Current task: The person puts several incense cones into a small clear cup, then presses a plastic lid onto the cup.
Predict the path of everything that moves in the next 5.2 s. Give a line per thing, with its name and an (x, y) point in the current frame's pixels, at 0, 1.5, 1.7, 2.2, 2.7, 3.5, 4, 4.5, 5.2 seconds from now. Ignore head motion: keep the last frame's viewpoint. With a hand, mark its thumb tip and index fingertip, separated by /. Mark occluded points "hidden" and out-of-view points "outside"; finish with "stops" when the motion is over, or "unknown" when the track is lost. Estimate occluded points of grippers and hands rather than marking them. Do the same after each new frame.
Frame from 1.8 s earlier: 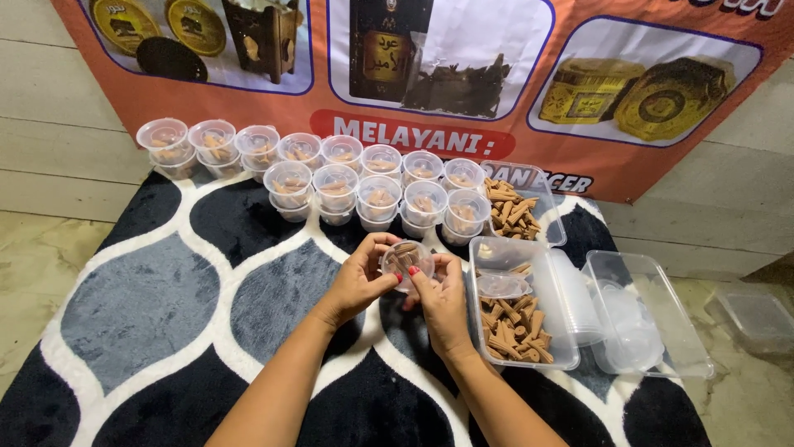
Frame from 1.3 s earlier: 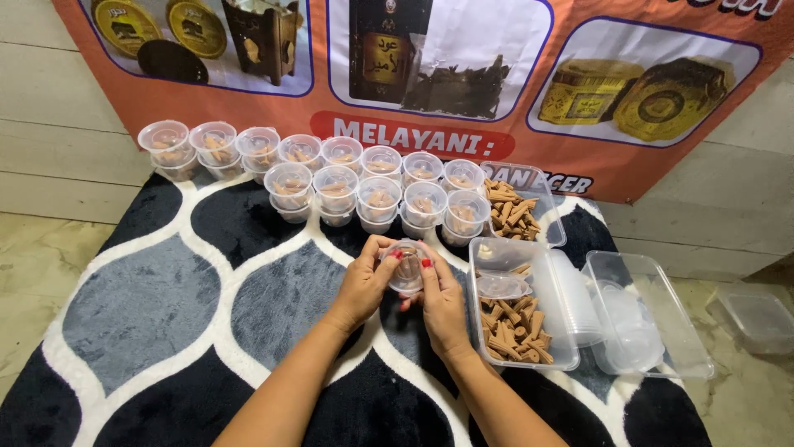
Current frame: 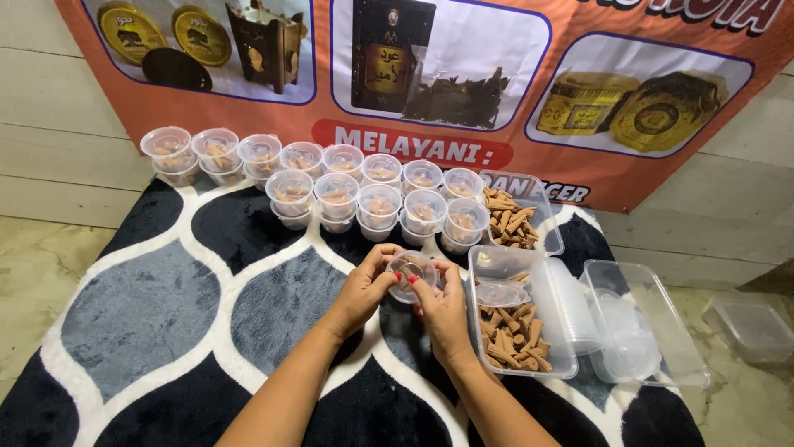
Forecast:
right hand: (410, 276)/(424, 268) (425, 267)/(431, 261) (413, 273)/(430, 267) (409, 281)/(428, 253) (416, 277)/(427, 271) (417, 277)/(427, 271) (420, 275)/(429, 272) (417, 270)/(426, 267) (414, 273)/(430, 258)

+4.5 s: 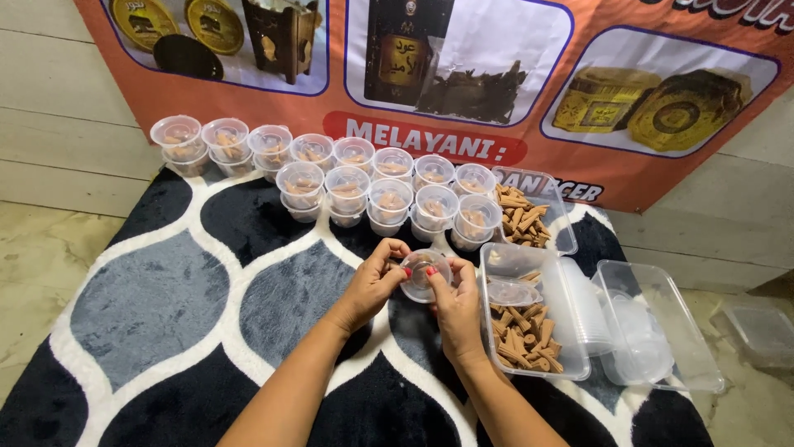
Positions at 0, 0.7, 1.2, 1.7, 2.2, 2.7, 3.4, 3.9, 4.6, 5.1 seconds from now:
left hand: (408, 273)/(408, 258) (411, 273)/(413, 253) (429, 294)/(418, 248) (415, 258)/(408, 246) (414, 259)/(427, 264) (390, 249)/(404, 257) (379, 251)/(416, 262) (382, 254)/(418, 267) (433, 279)/(413, 243) (414, 256)/(401, 242)
right hand: (427, 266)/(436, 262) (424, 269)/(439, 254) (447, 256)/(446, 253) (419, 274)/(429, 251) (425, 267)/(431, 263) (414, 293)/(418, 257) (438, 269)/(429, 262) (399, 287)/(426, 268) (445, 268)/(442, 247) (413, 280)/(437, 264)

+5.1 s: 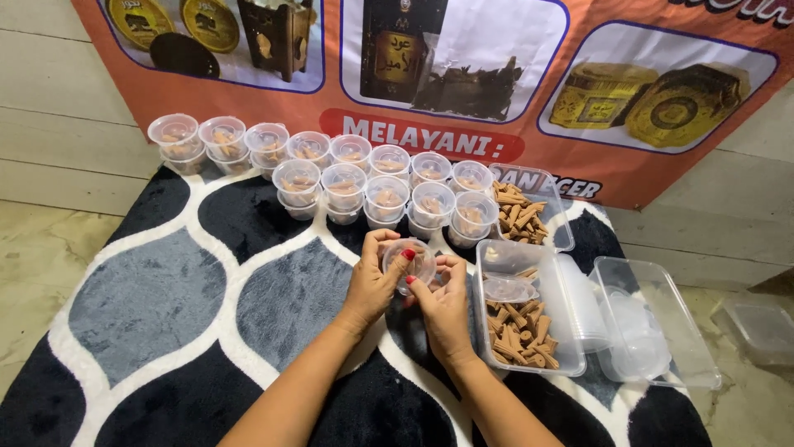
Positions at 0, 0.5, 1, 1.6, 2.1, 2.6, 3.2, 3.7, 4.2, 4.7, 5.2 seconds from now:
left hand: (409, 253)/(397, 239) (406, 266)/(419, 246) (407, 267)/(405, 245) (410, 273)/(405, 249) (410, 276)/(401, 249) (406, 277)/(404, 246) (408, 274)/(402, 247) (410, 272)/(404, 246) (409, 268)/(411, 244) (412, 269)/(406, 245) (408, 267)/(400, 246)
right hand: (409, 278)/(433, 261) (423, 266)/(429, 260) stops

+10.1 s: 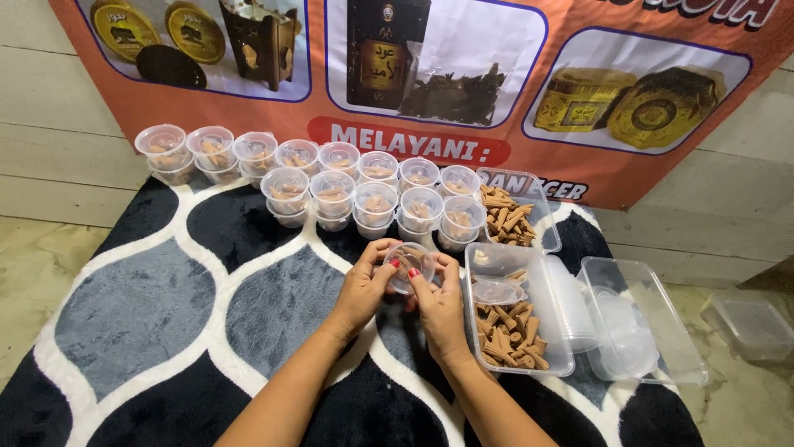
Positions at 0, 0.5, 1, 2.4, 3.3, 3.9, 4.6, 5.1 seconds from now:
lidded clear cup of incense cones: (408, 267) (410, 266) (406, 268) (406, 268) (405, 263) (233, 224) (245, 203) (245, 203)
left hand: (396, 264)/(400, 247) (401, 271)/(392, 251) (398, 271)/(393, 251) (392, 265)/(395, 248) (393, 268)/(388, 250) (225, 235)/(213, 245) (224, 224)/(220, 218) (227, 242)/(217, 232)
right hand: (412, 268)/(426, 255) (419, 263)/(427, 254) (412, 268)/(423, 259) (410, 273)/(424, 259) (416, 267)/(425, 258) (408, 274)/(414, 267) (403, 280)/(407, 270) (388, 301)/(382, 296)

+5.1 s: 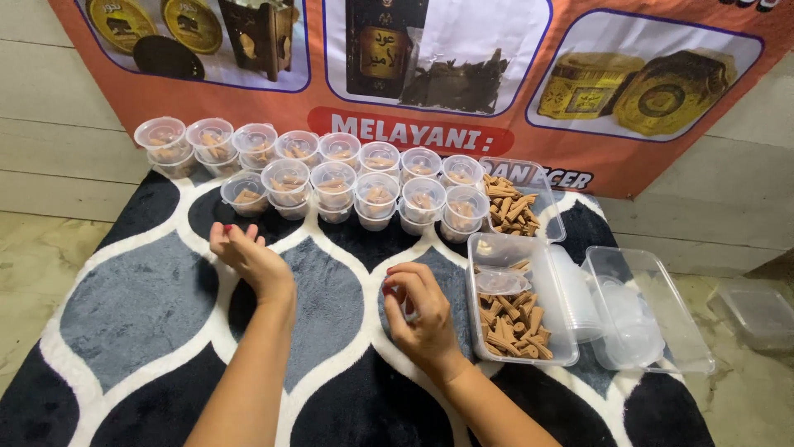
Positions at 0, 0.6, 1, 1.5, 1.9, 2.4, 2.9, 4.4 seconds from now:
small clear plastic cup: hidden hidden (585, 329) (585, 346) (521, 326) (431, 280) (431, 285) (433, 292)
left hand: (230, 235)/(219, 226) (374, 250)/(384, 244) (376, 251)/(386, 247) (372, 249)/(382, 244) (466, 367)/(444, 273) (441, 308)/(421, 246) (440, 314)/(424, 250) (442, 319)/(430, 250)
right hand: (390, 294)/(385, 289) (479, 283)/(474, 280) (589, 345)/(592, 333) (591, 349)/(586, 339) (547, 324)/(543, 301) (505, 323)/(501, 330) (497, 332)/(500, 339) (535, 310)/(539, 314)

